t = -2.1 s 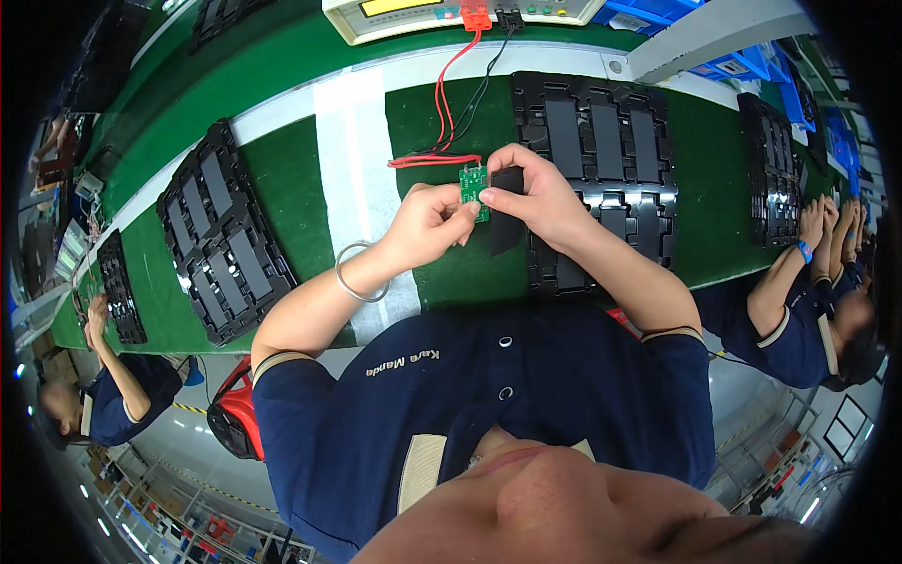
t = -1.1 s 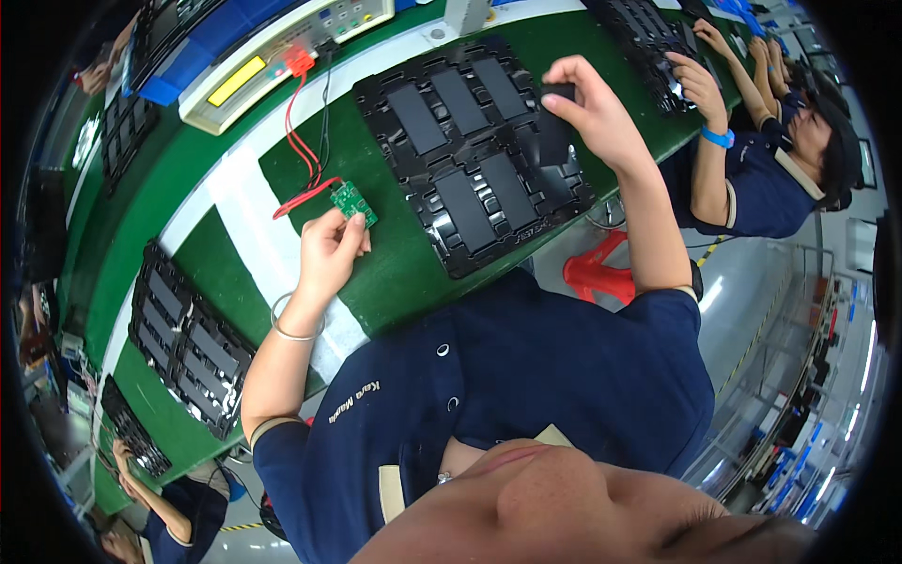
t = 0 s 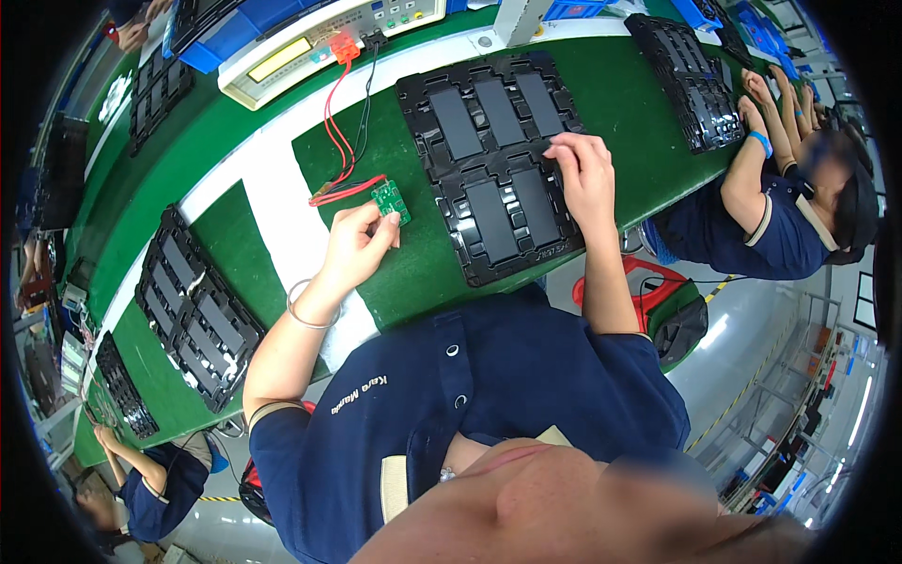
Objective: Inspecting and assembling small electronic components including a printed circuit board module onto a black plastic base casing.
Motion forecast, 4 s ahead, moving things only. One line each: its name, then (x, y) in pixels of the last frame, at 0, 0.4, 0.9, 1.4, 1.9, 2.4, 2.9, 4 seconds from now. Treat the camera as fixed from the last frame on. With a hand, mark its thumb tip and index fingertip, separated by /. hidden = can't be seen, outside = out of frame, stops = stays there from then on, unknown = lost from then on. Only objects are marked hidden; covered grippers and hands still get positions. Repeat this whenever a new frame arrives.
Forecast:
small green circuit board with test leads: (390, 202) (396, 201) (392, 195) (383, 191) (380, 192) (379, 189) (375, 186) (369, 190)
flat black battery: (537, 207) (541, 198) (444, 191) (415, 188) (413, 193) (414, 191) (412, 190) (440, 200)
left hand: (394, 216)/(390, 232) (400, 217)/(392, 234) (396, 209)/(393, 227) (388, 203)/(397, 216) (388, 205)/(389, 221) (385, 201)/(393, 211) (383, 195)/(393, 205) (376, 201)/(380, 217)
right hand: (555, 149)/(557, 141) (529, 180)/(531, 161) (424, 186)/(411, 161) (394, 187)/(389, 154) (396, 193)/(389, 164) (395, 190)/(390, 165) (389, 189)/(384, 161) (416, 193)/(413, 165)

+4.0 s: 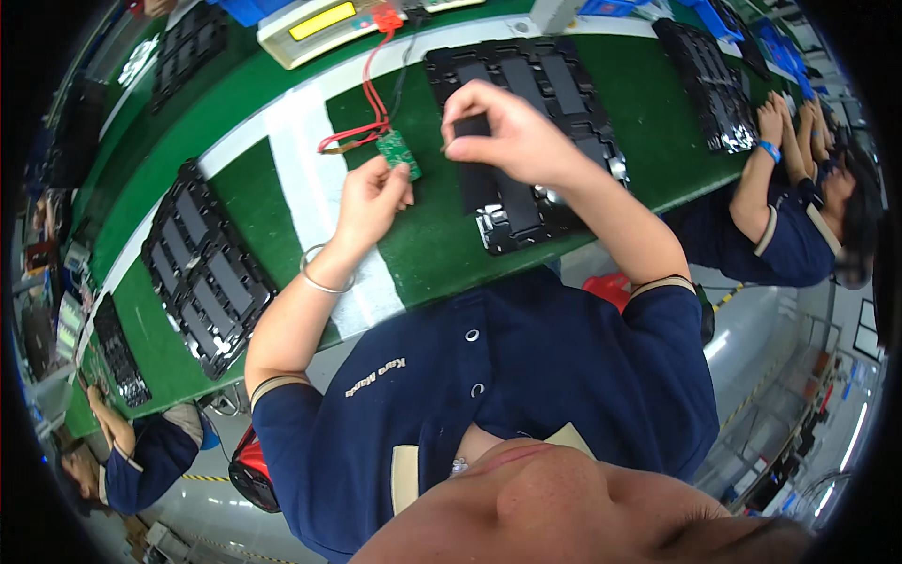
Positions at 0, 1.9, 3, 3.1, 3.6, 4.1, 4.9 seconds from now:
small green circuit board with test leads: (399, 154) (411, 151) (419, 156) stops
flat black battery: (475, 162) (582, 187) stops
flat black battery: (517, 202) (517, 195) (449, 153) (450, 155) (450, 159) (449, 164) (446, 166)
left hand: (405, 166)/(407, 182) (418, 164)/(417, 180) (429, 174)/(413, 196) (430, 176)/(412, 198) (430, 177)/(411, 198) (423, 179)/(422, 189) (422, 176)/(419, 190)
right hand: (451, 154)/(450, 126) (494, 172)/(509, 151) (432, 157)/(426, 122) (433, 160)/(427, 124) (431, 160)/(428, 130) (427, 163)/(424, 135) (425, 158)/(421, 136)

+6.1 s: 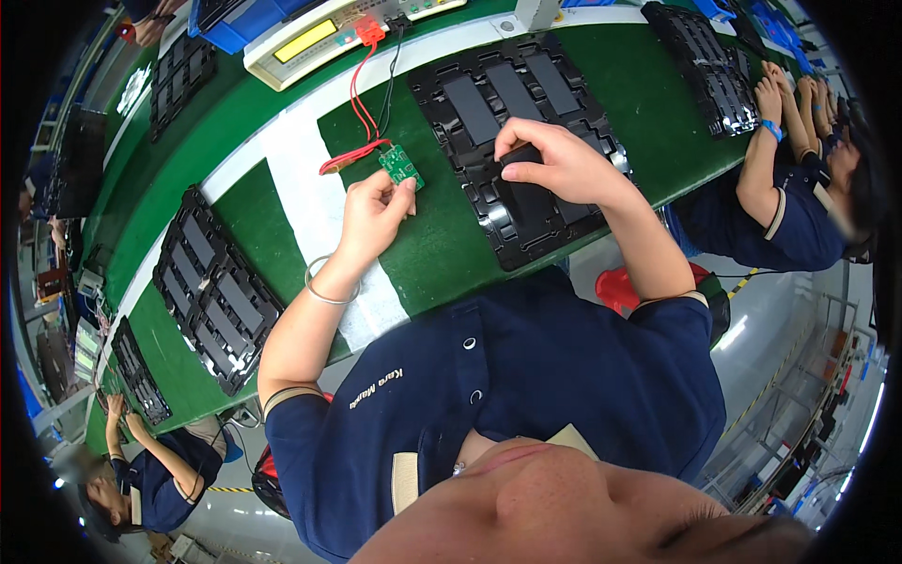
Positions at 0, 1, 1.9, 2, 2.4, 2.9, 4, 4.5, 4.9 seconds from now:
small green circuit board with test leads: (402, 168) (400, 168) (399, 170) (402, 168) (405, 166) (419, 152) (434, 136) (417, 147) (396, 169)
flat black battery: hidden (603, 169) (603, 169) (603, 169) (637, 215) (674, 219) (233, 297) (223, 331) hidden
flat black battery: (571, 206) (571, 206) (571, 206) (571, 206) (607, 227) (620, 269) (216, 334) (211, 355) hidden
flat black battery: (527, 192) (523, 207) (523, 207) (523, 207) (561, 229) (576, 267) (210, 349) (199, 378) hidden
black plastic tray of batteries: (521, 144) (521, 144) (521, 144) (528, 142) (578, 172) (591, 161) (207, 286) (213, 292) (213, 292)
left hand: (413, 181)/(410, 196) (411, 180)/(409, 193) (407, 183)/(406, 196) (411, 181)/(408, 196) (413, 182)/(410, 195) (429, 169)/(420, 183) (444, 158)/(427, 168) (428, 167)/(416, 182) (406, 181)/(404, 194)
right hand: (506, 173)/(504, 156) (542, 231)/(550, 192) (619, 171)/(641, 149) (628, 174)/(650, 157) (652, 229)/(655, 209) (696, 234)/(682, 166) (257, 292)/(242, 247) (322, 375)/(282, 380) (592, 140)/(593, 123)

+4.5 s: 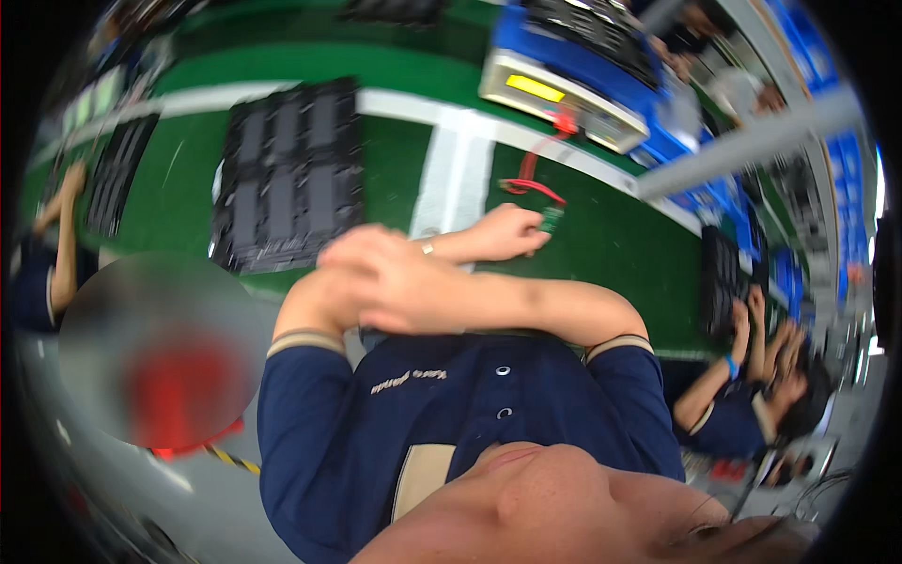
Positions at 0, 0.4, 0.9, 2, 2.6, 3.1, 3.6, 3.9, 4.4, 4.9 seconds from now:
small green circuit board with test leads: (550, 220) (522, 221) (520, 220) (520, 224) (520, 231) (520, 230) (530, 228) (552, 221) (545, 204) (547, 203)
black plastic tray of batteries: (722, 282) (722, 282) (724, 293) (694, 315) (634, 290) (627, 270) stops
flat black battery: hidden hidden (718, 263) (690, 278) (609, 252) (601, 232) (613, 230) (613, 230) (614, 228) (597, 221)
flat black battery: hidden hidden (729, 271) (704, 292) (639, 260) (632, 239) (639, 236) stops
flat black battery: hidden hidden (736, 278) (713, 303) (659, 267) (652, 247) hidden hidden hidden (658, 244)
left hand: (547, 238)/(527, 240) (523, 234)/(511, 241) (522, 231)/(512, 239) (521, 236)/(513, 243) (521, 243)/(508, 250) (521, 242)/(509, 250) (531, 242)/(519, 249) (551, 226)/(540, 244) (545, 210)/(539, 229) (548, 208)/(541, 227)
right hand: (371, 318)/(338, 292) (650, 292)/(659, 282) (696, 319)/(714, 314) (645, 339)/(666, 334) (575, 345)/(580, 340) (567, 335)/(576, 326) (632, 248)/(636, 239) (608, 195)/(608, 196) (604, 220)/(612, 201) (586, 198)/(588, 183)

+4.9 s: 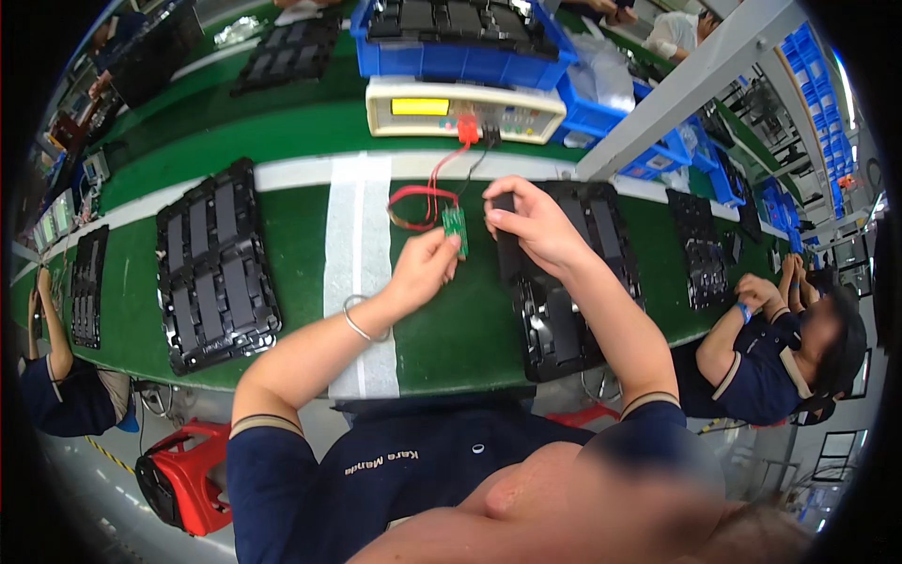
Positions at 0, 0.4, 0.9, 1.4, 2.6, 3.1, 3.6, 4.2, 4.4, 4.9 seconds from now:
flat black battery: (507, 237) (483, 254) (485, 255) (484, 261) (484, 258) (485, 264) (554, 228) (544, 231) stops
flat black battery: (578, 230) (578, 230) (578, 230) (578, 230) (578, 230) (578, 230) (578, 230) (578, 230) (581, 226) (488, 261)
right hand: (489, 215)/(487, 196) (471, 250)/(469, 218) (472, 250)/(470, 219) (469, 251)/(468, 222) (466, 244)/(467, 216) (466, 252)/(466, 218) (543, 204)/(551, 186) (555, 174)/(566, 179) (560, 206)/(571, 186) (467, 240)/(464, 218)

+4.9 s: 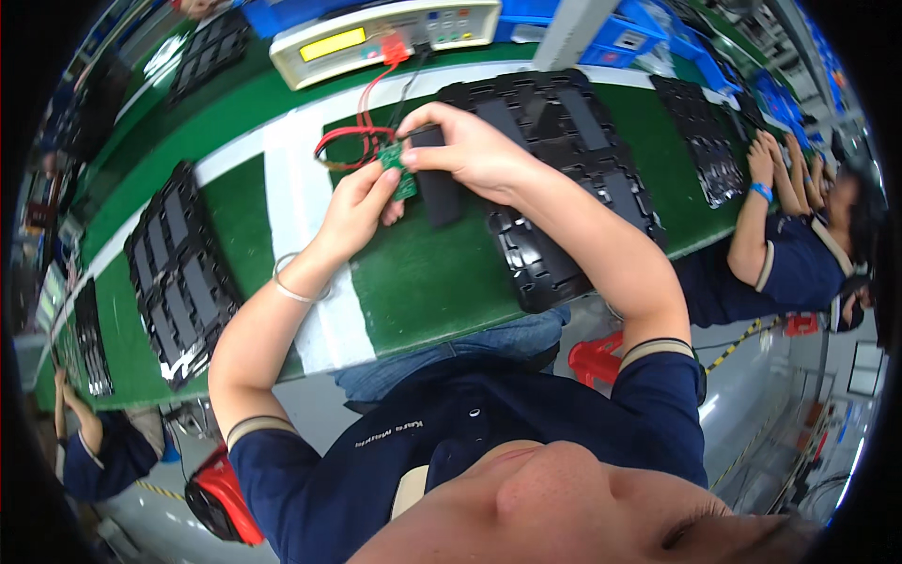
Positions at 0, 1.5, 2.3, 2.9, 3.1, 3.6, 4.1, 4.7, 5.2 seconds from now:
flat black battery: (435, 178) (438, 178) (558, 114) (547, 123) stops
flat black battery: (584, 118) (584, 118) (584, 118) (584, 118) (584, 118) (555, 91) (443, 179) (439, 186) (438, 185)
right hand: (405, 160)/(399, 138) (413, 172)/(413, 148) (538, 82)/(533, 78) (544, 72)/(547, 77) (555, 72)/(564, 79) (531, 84)/(530, 61) (415, 166)/(413, 129) (414, 174)/(408, 144) (412, 173)/(412, 148)

